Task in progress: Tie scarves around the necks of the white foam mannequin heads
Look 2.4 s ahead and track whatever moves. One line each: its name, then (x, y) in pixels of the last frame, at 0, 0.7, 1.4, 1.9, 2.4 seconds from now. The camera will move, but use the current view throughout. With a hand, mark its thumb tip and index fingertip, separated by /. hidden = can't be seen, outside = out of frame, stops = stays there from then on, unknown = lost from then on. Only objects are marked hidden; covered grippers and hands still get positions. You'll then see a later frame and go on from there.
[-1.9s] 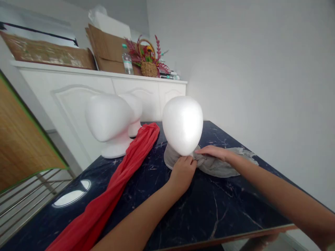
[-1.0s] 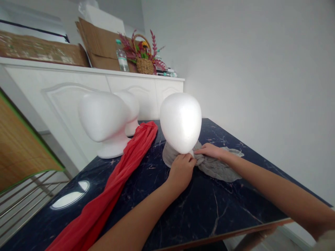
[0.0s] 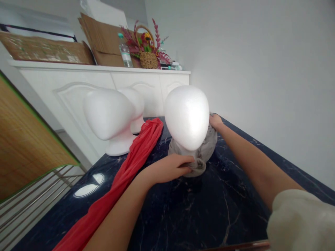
white foam mannequin head: (187, 124) (189, 126) (183, 118) outside (31, 160)
gray scarf: (204, 150) (218, 141) (209, 141) stops
left hand: (189, 170)/(191, 173) (179, 153)/(176, 135) (190, 151)/(170, 130) (65, 178)/(51, 160) (69, 185)/(67, 176)
right hand: (206, 116)/(207, 119) (228, 142)/(230, 138) (201, 155)/(197, 139) (202, 158)/(196, 149) (198, 161)/(192, 151)

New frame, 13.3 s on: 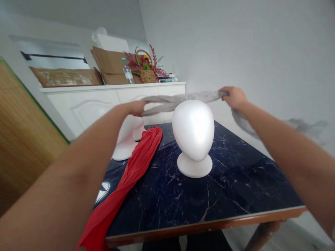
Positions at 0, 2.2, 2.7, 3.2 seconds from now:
gray scarf: (202, 98) (186, 184) (189, 180) (190, 178)
right hand: (225, 96)/(220, 94) (191, 176)/(184, 172) (218, 168)/(214, 167) (211, 165)/(217, 166)

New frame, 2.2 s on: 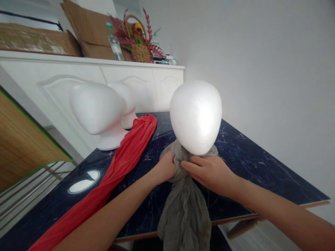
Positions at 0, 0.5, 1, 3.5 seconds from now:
white foam mannequin head: (196, 123) (196, 123) (196, 123) (226, 106)
gray scarf: (184, 180) (189, 175) (189, 172) (225, 165)
left hand: (188, 167)/(195, 158) (175, 159)/(180, 159) (173, 166)/(177, 161) (208, 153)/(204, 124)
right hand: (191, 171)/(183, 167) (220, 163)/(215, 162) (213, 159)/(219, 161) (213, 136)/(223, 118)

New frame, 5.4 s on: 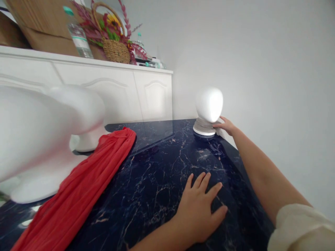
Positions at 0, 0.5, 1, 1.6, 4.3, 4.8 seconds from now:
white foam mannequin head: (34, 143) (34, 143) (34, 143) (41, 136) (193, 176) (193, 176)
coral red scarf: (81, 185) (81, 185) (81, 185) (81, 185) (109, 175) (95, 165)
right hand: (212, 126)/(215, 116) (223, 143)/(223, 142) (230, 160)/(226, 152) (230, 160)/(227, 153) unknown

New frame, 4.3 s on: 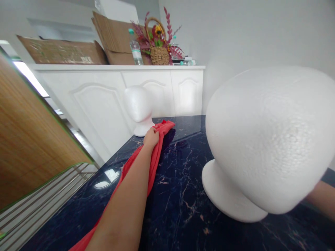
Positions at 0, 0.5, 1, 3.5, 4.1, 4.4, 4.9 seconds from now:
coral red scarf: (153, 157) (146, 148) (128, 133) hidden hidden (316, 153) outside
left hand: (158, 132)/(157, 133) (142, 117)/(142, 119) (120, 93)/(120, 95) unknown

